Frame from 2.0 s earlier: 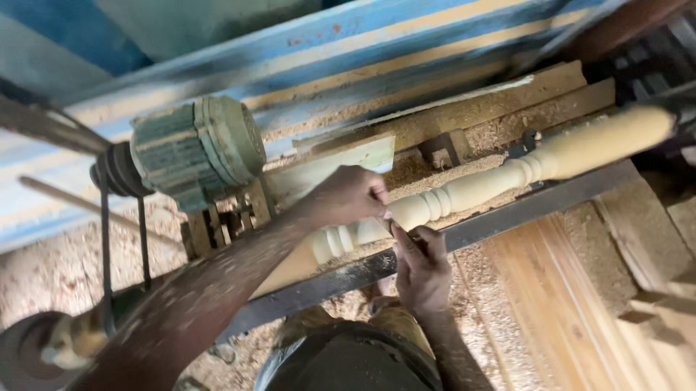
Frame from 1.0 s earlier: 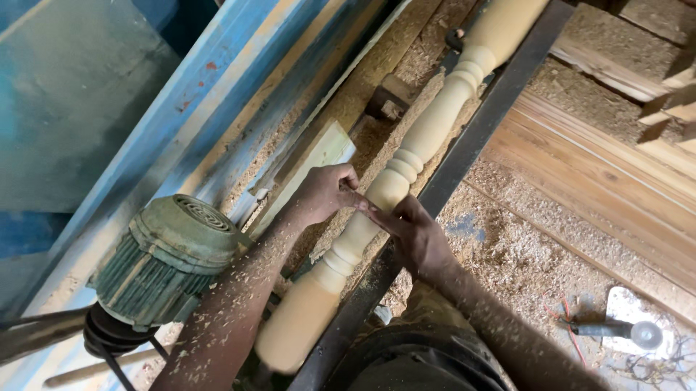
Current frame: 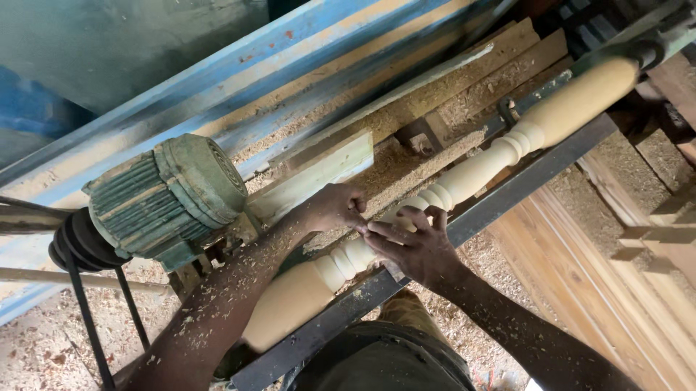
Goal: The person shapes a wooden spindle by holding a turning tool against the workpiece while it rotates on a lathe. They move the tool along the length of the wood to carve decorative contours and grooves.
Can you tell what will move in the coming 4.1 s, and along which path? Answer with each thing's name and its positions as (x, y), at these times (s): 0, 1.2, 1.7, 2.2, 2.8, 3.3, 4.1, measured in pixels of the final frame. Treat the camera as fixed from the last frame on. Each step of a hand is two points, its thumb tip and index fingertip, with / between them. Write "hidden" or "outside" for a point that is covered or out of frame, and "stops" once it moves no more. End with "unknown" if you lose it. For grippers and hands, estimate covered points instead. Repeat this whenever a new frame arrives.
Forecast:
small folded strip of sandpaper: (368, 235) (380, 229) (378, 233) (372, 238) (377, 233) (384, 231) (394, 223)
left hand: (363, 231)/(356, 215) (374, 222)/(365, 207) (370, 226)/(359, 213) (366, 232)/(356, 217) (370, 231)/(364, 215) (374, 228)/(365, 214) (386, 218)/(373, 205)
right hand: (383, 256)/(367, 242) (396, 252)/(379, 234) (389, 254)/(374, 238) (389, 261)/(370, 241) (397, 255)/(376, 241) (399, 253)/(382, 237) (409, 245)/(389, 227)

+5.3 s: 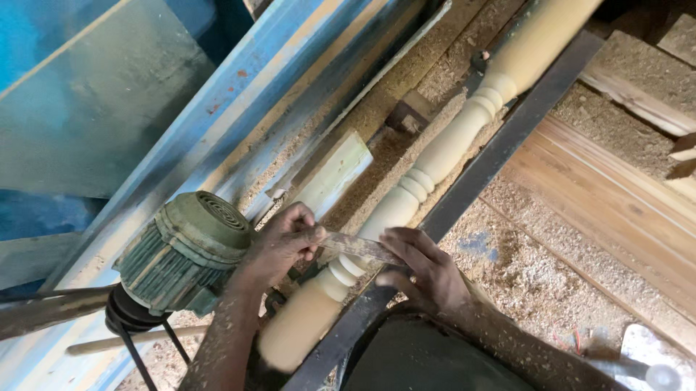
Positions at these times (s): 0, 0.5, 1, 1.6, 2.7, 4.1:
small folded strip of sandpaper: (355, 247) (392, 232) (400, 210) (394, 210) (391, 212) (391, 202)
left hand: (321, 232)/(312, 230) (371, 234)/(374, 232) (377, 208)/(395, 205) (370, 219)/(386, 208) (379, 211)/(373, 200) (361, 206)/(379, 202)
right hand: (378, 278)/(379, 244) (416, 236)/(407, 241) (419, 227)/(408, 210) (411, 233)/(403, 207) (395, 216)/(400, 213) (409, 229)/(403, 203)

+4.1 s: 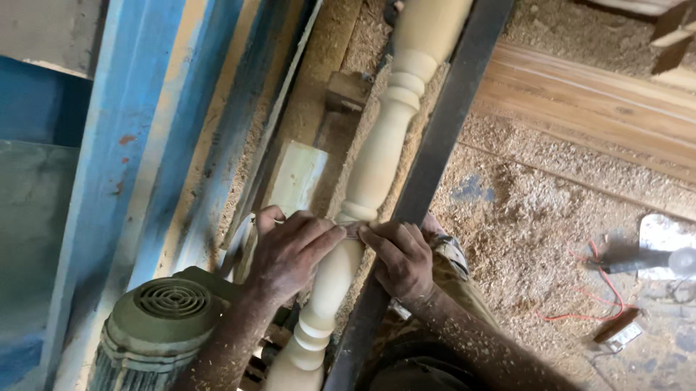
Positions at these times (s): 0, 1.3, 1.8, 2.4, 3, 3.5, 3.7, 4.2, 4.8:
small folded strip of sandpaper: (353, 229) (358, 234) (363, 230) (351, 230) (364, 245) (365, 219) (360, 215) (369, 216) (368, 225)
left hand: (323, 243)/(340, 234) (355, 231)/(345, 232) (358, 227)/(348, 229) (317, 242)/(340, 231) (361, 257)/(362, 253) (356, 218)/(359, 212) (350, 217)/(355, 211) (355, 222)/(364, 218) (356, 221)/(360, 219)
right hand: (384, 253)/(366, 230) (363, 243)/(368, 237) (368, 232)/(376, 229) (374, 253)/(358, 232) (384, 261)/(373, 241) (369, 222)/(373, 217) (369, 218)/(373, 214) (376, 218)/(377, 217) (376, 219)/(374, 224)

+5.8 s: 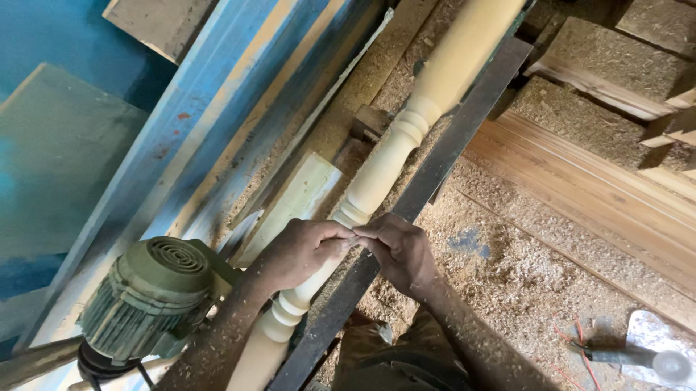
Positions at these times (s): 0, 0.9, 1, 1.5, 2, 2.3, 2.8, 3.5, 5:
small folded strip of sandpaper: (355, 238) (362, 227) (360, 229) (357, 231) (363, 224) (358, 227) (358, 229) (342, 233) (361, 233)
left hand: (346, 248)/(350, 242) (343, 236)/(358, 223) (341, 237)/(355, 224) (333, 237)/(346, 227) (351, 228)/(355, 225) (332, 238)/(347, 230) (338, 230)/(348, 225) (330, 246)/(335, 232) (355, 232)/(350, 226)
right hand: (365, 235)/(358, 228) (371, 236)/(367, 226) (367, 239)/(364, 227) (368, 244)/(365, 230) (378, 238)/(371, 223) (370, 242)/(360, 223) (370, 241)/(364, 228) (351, 241)/(352, 229) (368, 230)/(371, 237)

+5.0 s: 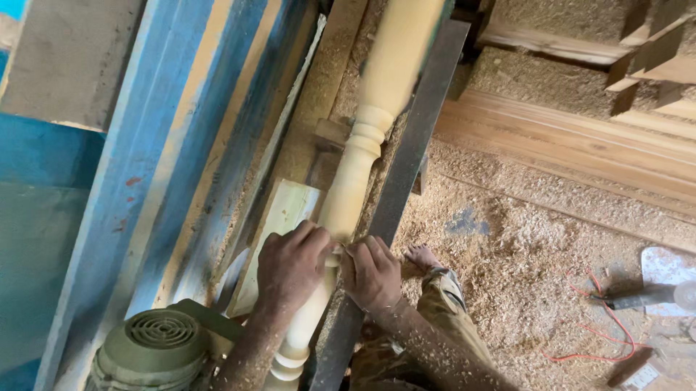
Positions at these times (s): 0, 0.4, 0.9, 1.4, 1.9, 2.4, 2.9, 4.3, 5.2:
small folded strip of sandpaper: (338, 250) (341, 239) (346, 235) (339, 211) (309, 210) (331, 201) (343, 178) (348, 176) (349, 175)
left hand: (332, 250)/(325, 245) (333, 236)/(319, 234) (343, 232)/(323, 235) (324, 200)/(320, 198) (301, 171)/(301, 175) (312, 167)/(315, 171) (324, 156)/(324, 158) (323, 150)/(324, 155) (323, 146)/(327, 152)
right hand: (344, 245)/(350, 251) (346, 242)/(352, 246) (354, 241)/(359, 242) (358, 220)/(361, 208) (332, 228)/(314, 210) (347, 226)/(312, 205) (358, 209)/(314, 190) (363, 200)/(318, 180) (363, 196)/(320, 177)

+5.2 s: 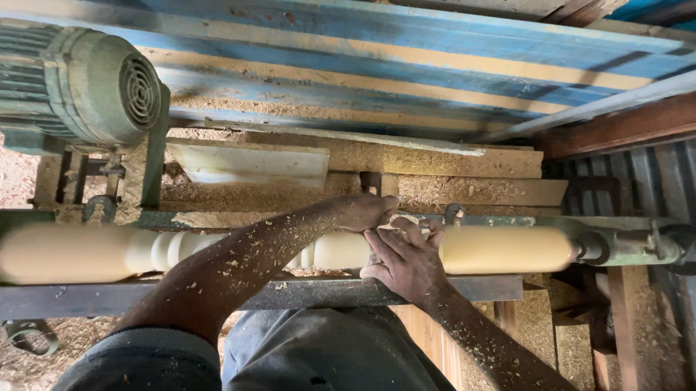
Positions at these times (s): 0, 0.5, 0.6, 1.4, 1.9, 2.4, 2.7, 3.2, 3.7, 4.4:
small folded strip of sandpaper: (374, 252) (371, 251) (370, 252) (357, 250) (349, 250) (346, 249) (350, 251) (354, 253) (358, 253) (367, 252)
left hand: (388, 216)/(383, 219) (383, 218)/(382, 216) (383, 217)/(381, 216) (378, 219)/(376, 212) (378, 211)/(370, 214) (380, 200)/(374, 214) (380, 210)/(373, 217) (375, 218)/(373, 212) stops
right hand: (363, 277)/(370, 233) (361, 276)/(367, 231) (360, 276)/(366, 232) (349, 275)/(351, 231) (336, 274)/(345, 229) (335, 272)/(342, 229) (340, 273)/(347, 231) (347, 275)/(350, 231) (351, 276)/(355, 231) (362, 272)/(369, 233)

